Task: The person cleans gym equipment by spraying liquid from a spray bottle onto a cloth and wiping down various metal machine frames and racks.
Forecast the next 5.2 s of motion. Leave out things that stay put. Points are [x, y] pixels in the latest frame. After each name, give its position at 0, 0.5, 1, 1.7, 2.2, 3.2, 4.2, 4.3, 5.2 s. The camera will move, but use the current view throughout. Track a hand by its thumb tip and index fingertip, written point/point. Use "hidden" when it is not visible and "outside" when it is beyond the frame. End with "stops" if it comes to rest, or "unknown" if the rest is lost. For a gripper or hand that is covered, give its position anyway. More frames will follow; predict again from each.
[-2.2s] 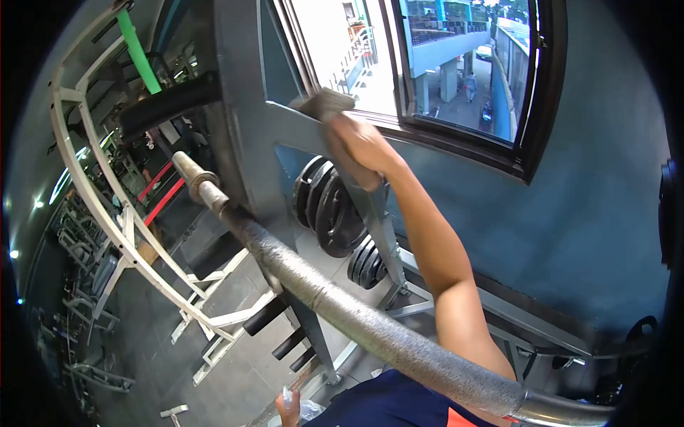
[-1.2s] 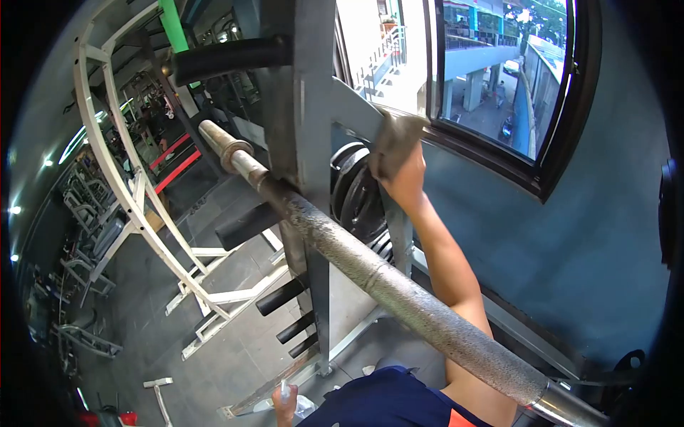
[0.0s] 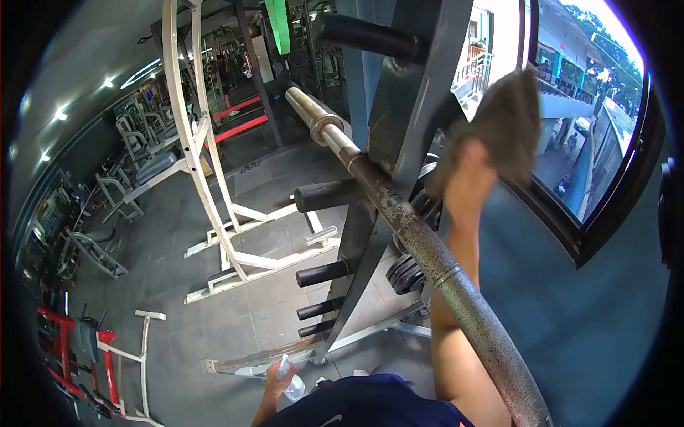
brown cleaning cloth: [502, 128] [443, 74] [445, 34] [430, 62] outside [461, 132] [473, 244] [488, 261] [467, 312]
left hand: [296, 368]/[291, 368] [294, 367]/[289, 368] [295, 365]/[291, 366] [298, 361]/[286, 353] [298, 365]/[286, 359] [295, 366]/[291, 368] [294, 368]/[290, 370] [291, 370]/[287, 372] [295, 379]/[290, 380]
right hand: [439, 164]/[451, 143] [440, 61]/[469, 36] [429, 19]/outside [402, 85]/[445, 36] outside [436, 155]/[471, 125] [490, 233]/[495, 226] [494, 256]/[501, 247] [462, 325]/[479, 303]

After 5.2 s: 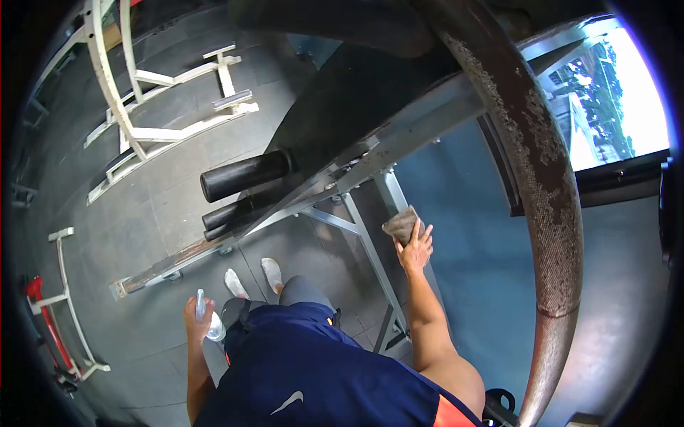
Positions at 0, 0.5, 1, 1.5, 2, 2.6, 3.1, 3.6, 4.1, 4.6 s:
brown cleaning cloth: [403, 225] [398, 223] [397, 224] [418, 255] [401, 204] [384, 183] [387, 157] [393, 185] [398, 199] [434, 284]
clear spray bottle with white nozzle: [210, 320] [222, 322] [243, 351] [286, 351] [309, 342] [298, 314] [284, 297] [280, 291] [285, 293] [292, 293]
left hand: [212, 303]/[206, 304] [231, 321]/[226, 317] [252, 351]/[248, 348] [294, 350]/[290, 347] [316, 341]/[312, 338] [306, 316]/[303, 313] [290, 299]/[289, 295] [286, 294]/[285, 289] [291, 295]/[290, 291] [297, 295]/[295, 292]
right hand: [396, 239]/[419, 219] [399, 240]/[402, 219] [394, 235]/[404, 214] [421, 247]/[424, 239] [387, 196]/[400, 184] [395, 161]/[389, 161] [422, 149]/[414, 141] [383, 182]/[392, 178] [387, 187]/[394, 185] [436, 267]/[430, 278]

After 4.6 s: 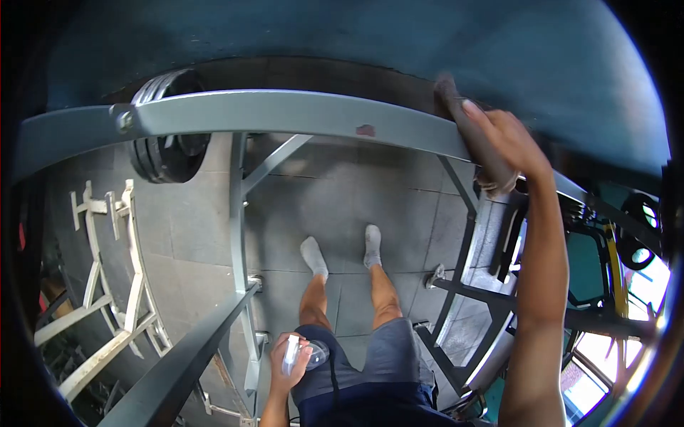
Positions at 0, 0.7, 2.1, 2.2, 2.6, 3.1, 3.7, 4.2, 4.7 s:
brown cleaning cloth: [476, 139] [537, 158] [569, 184] [577, 177] [585, 199] [526, 188] [502, 141] [238, 111] [570, 180]
clear spray bottle with white nozzle: [301, 353] [356, 345] [413, 335] [410, 335] [398, 341] [424, 317] [316, 263] [293, 273] [453, 230]
left hand: [309, 349]/[305, 345] [369, 343]/[355, 325] [420, 331]/[418, 327] [417, 332]/[415, 328] [405, 337]/[403, 334] [428, 312]/[425, 307] [333, 263]/[330, 251] [312, 275]/[311, 268] [465, 239]/[456, 235]
right hand: [448, 105]/[453, 125] [542, 176]/[545, 157] [572, 168]/[572, 169] [573, 179]/[583, 181] [596, 194]/[589, 186] [534, 176]/[519, 174] [489, 120]/[488, 131] [163, 102]/[191, 92] [564, 162]/[560, 178]

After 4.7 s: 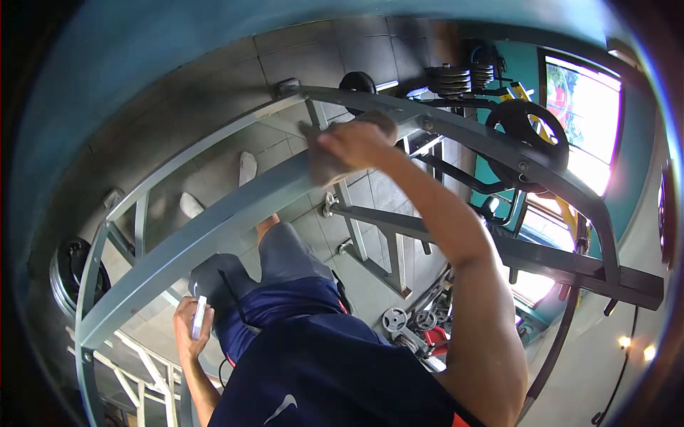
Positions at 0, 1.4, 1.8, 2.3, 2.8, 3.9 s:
brown cleaning cloth: [347, 146] [579, 188] [611, 250] [628, 278] [538, 250] [405, 221]
clear spray bottle with white nozzle: [199, 314] [257, 278] [245, 287] [228, 311] [231, 330] [268, 286]
left hand: [209, 312]/[205, 310] [265, 279]/[255, 276] [255, 293]/[244, 287] [240, 315]/[231, 307] [245, 337]/[238, 331] [279, 291]/[273, 284]
right hand: [321, 140]/[339, 141] [567, 180]/[579, 178] [615, 228]/[623, 235] [636, 263]/[640, 290] [528, 240]/[547, 246] [399, 221]/[402, 213]

